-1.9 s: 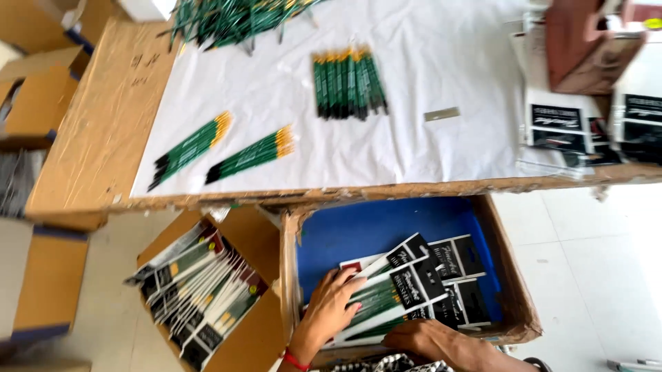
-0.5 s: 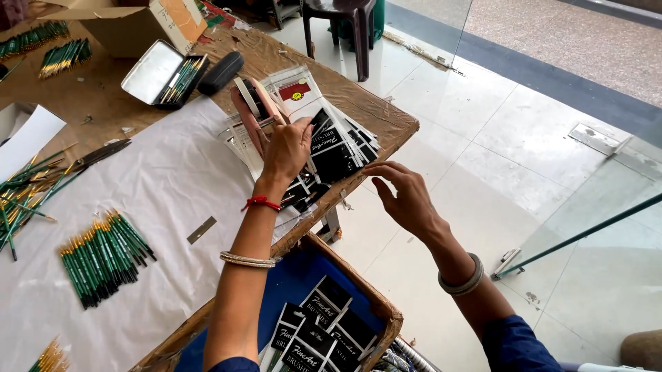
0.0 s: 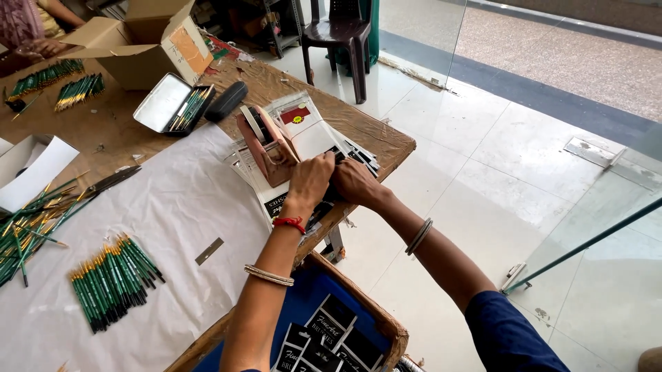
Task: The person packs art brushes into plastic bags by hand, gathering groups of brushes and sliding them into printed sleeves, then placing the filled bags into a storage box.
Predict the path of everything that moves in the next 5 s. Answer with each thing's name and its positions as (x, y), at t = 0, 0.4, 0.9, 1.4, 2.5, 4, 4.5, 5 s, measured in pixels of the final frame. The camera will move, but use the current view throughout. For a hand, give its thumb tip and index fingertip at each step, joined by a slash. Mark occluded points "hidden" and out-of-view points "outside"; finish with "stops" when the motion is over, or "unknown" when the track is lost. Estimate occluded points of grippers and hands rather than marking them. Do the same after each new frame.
printed plastic brush sleeve: (323, 155) (331, 207) outside outside outside outside outside outside
left hand: (320, 164)/(323, 159) (288, 266)/(281, 233) outside outside outside outside outside unknown
right hand: (333, 177)/(343, 183) (363, 222)/(326, 200) outside outside outside outside outside outside

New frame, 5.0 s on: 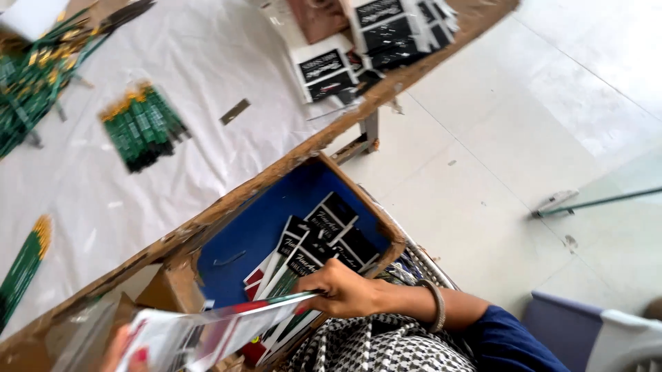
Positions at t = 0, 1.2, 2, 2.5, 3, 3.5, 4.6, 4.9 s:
printed plastic brush sleeve: (222, 329) (358, 267) (290, 335) (265, 319) (232, 297) (203, 324) (198, 294) (188, 307)
printed plastic brush sleeve: hidden (327, 241) (251, 325) (212, 327) (169, 328) (122, 330) (151, 264) (132, 277)
right hand: (304, 309)/(289, 307) (353, 279)/(345, 271) (313, 338)/(313, 331) (293, 292)/(284, 287) (267, 293)/(260, 284) (234, 294)/(229, 283) (180, 265)/(157, 257) (173, 279)/(141, 268)

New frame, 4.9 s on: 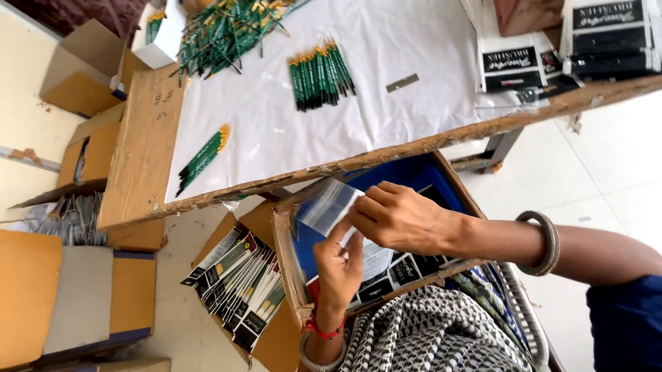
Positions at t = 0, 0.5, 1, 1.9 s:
printed plastic brush sleeve: (333, 210) (335, 219) (331, 231) (298, 234)
left hand: (361, 231)/(355, 210) (357, 241)/(357, 222) (346, 241)/(347, 233) (320, 256)/(315, 253)
right hand: (371, 222)/(356, 205) (496, 153)/(488, 143) (397, 218)/(396, 218) (399, 250)/(392, 243)

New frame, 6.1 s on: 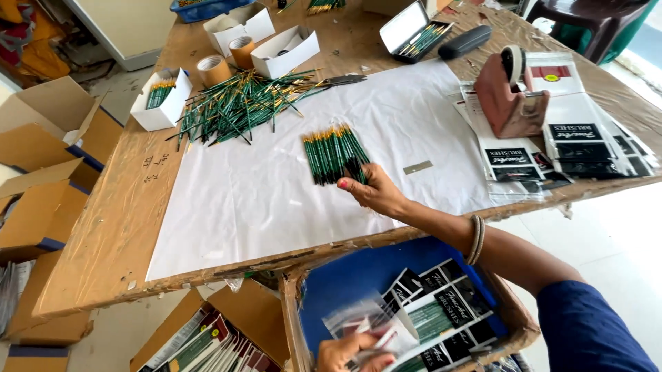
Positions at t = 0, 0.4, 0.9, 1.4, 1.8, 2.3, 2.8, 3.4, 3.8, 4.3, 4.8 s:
printed plastic brush sleeve: (374, 331) (348, 256) (365, 286) (364, 294) (383, 291) (419, 325) (406, 334) (418, 332) (410, 344) (409, 350) (401, 344)
printed plastic brush sleeve: hidden hidden hidden hidden (302, 312) (386, 298) (372, 291) (388, 303) (382, 300) (374, 314) (364, 313)
small bunch of green brushes: (357, 172) (419, 241) hidden hidden hidden hidden hidden hidden hidden hidden hidden
left hand: (390, 348)/(384, 341) (382, 298)/(379, 273) (388, 313)/(375, 310) (375, 334)/(361, 320) (304, 315)/(306, 294) (404, 330)/(406, 306) (390, 311)/(395, 291) (410, 326)/(414, 305) (393, 323)/(398, 297) (385, 337)/(391, 328) (384, 334)/(378, 328)
right hand: (340, 181)/(358, 194) (400, 262)/(402, 273) (424, 284)/(407, 274) (413, 349)/(408, 334) (420, 339)/(414, 337) (429, 335)/(416, 331) (430, 301)/(426, 288) (494, 250)/(490, 245) (440, 309)/(430, 292) (442, 309)/(438, 305) (432, 306)/(430, 310)

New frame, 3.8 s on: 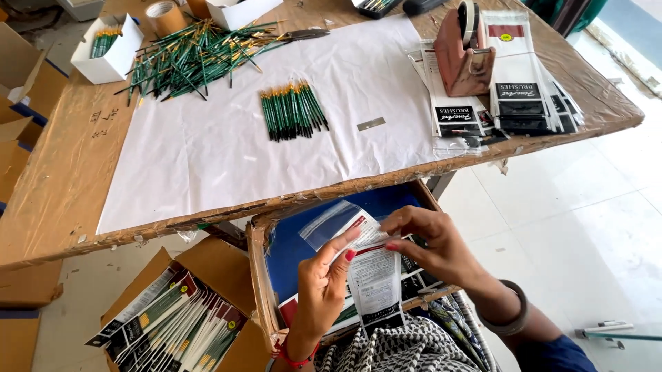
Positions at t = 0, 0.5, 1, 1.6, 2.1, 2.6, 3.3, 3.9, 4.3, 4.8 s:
printed plastic brush sleeve: (376, 284) (374, 290) (368, 285) (367, 260) stops
printed plastic brush sleeve: (339, 229) (330, 244) (323, 244) (294, 239) (310, 239) (255, 187) (255, 188) (279, 175) (302, 217) (302, 217)
large bunch of green brushes: (308, 107) (308, 107) (308, 107) (308, 107) (308, 107) (304, 114) (321, 102) (313, 129) (288, 143) (281, 150)
left hand: (351, 252)/(356, 230) (342, 264)/(346, 255) (343, 264)/(336, 257) (311, 255)/(301, 234) (311, 248)/(311, 242) (247, 180)/(250, 179) (246, 175)/(249, 177) (274, 158)/(274, 143) (258, 138)/(260, 124) (301, 161)/(302, 150)
right hand: (395, 240)/(387, 226) (397, 241)/(395, 238) (390, 240)/(387, 244) (357, 256)/(348, 229) (310, 196)/(313, 206) (292, 100)/(312, 103) (306, 90)/(314, 94) (298, 145)/(288, 150) (283, 170)/(275, 172) (285, 180)/(281, 172)

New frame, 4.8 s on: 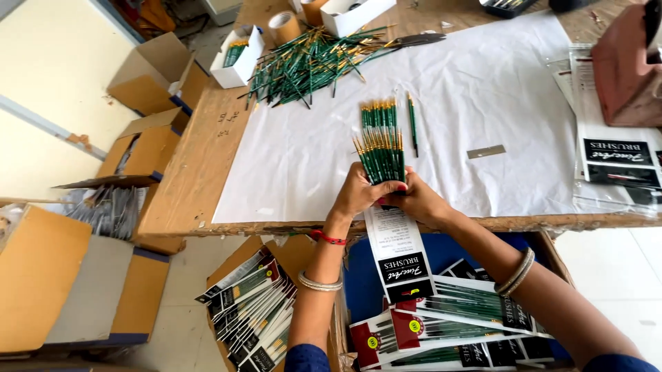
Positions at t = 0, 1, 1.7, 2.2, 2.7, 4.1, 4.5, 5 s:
single green brush: hidden hidden hidden hidden hidden (294, 156) (330, 182) (323, 178)
left hand: (403, 183)/(406, 172) (332, 155)/(352, 147) (392, 177)/(391, 174) (401, 184)/(400, 171) (402, 184)/(402, 173) (300, 156)/(296, 149) (321, 172)/(323, 162) (342, 151)/(348, 145)
right hand: (381, 198)/(378, 189) (376, 198)/(367, 193) (377, 196)/(371, 197) (379, 197)/(376, 197) (381, 195)/(378, 183) (372, 193)/(364, 193) (378, 193)/(368, 190) (378, 197)/(369, 189)

